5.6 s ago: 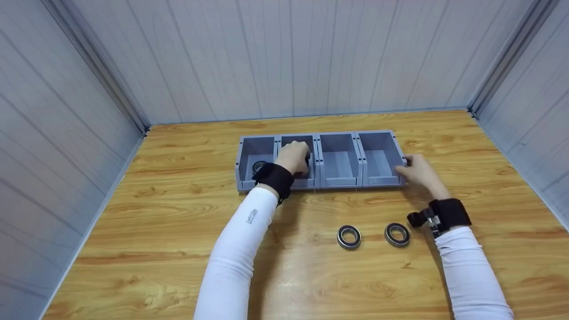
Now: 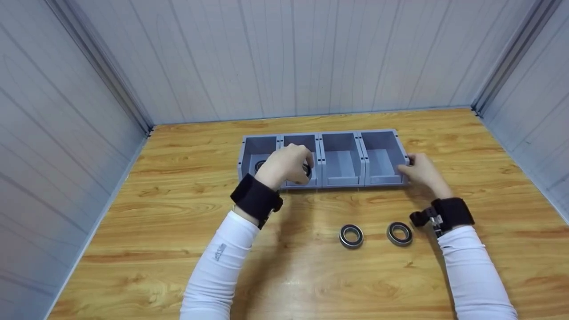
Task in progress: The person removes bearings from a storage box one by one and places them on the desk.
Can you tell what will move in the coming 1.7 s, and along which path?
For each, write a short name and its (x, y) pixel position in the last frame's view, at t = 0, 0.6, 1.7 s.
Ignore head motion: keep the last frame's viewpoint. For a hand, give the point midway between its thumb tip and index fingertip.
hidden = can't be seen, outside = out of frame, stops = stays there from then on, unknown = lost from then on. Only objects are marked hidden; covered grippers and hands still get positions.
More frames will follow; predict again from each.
black and steel ball bearing: (307, 172) (304, 178) (306, 194)
left hand: (305, 171) (304, 178) (303, 197)

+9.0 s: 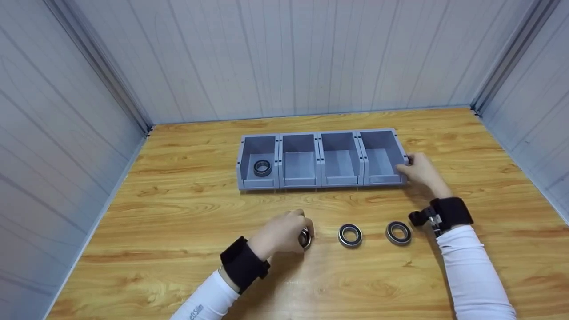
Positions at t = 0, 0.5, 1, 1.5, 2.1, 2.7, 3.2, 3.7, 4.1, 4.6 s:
left hand: (303, 241) (303, 242) (302, 239) (296, 232) (289, 219) (285, 204) (280, 194) (273, 182) (269, 176) (264, 168)

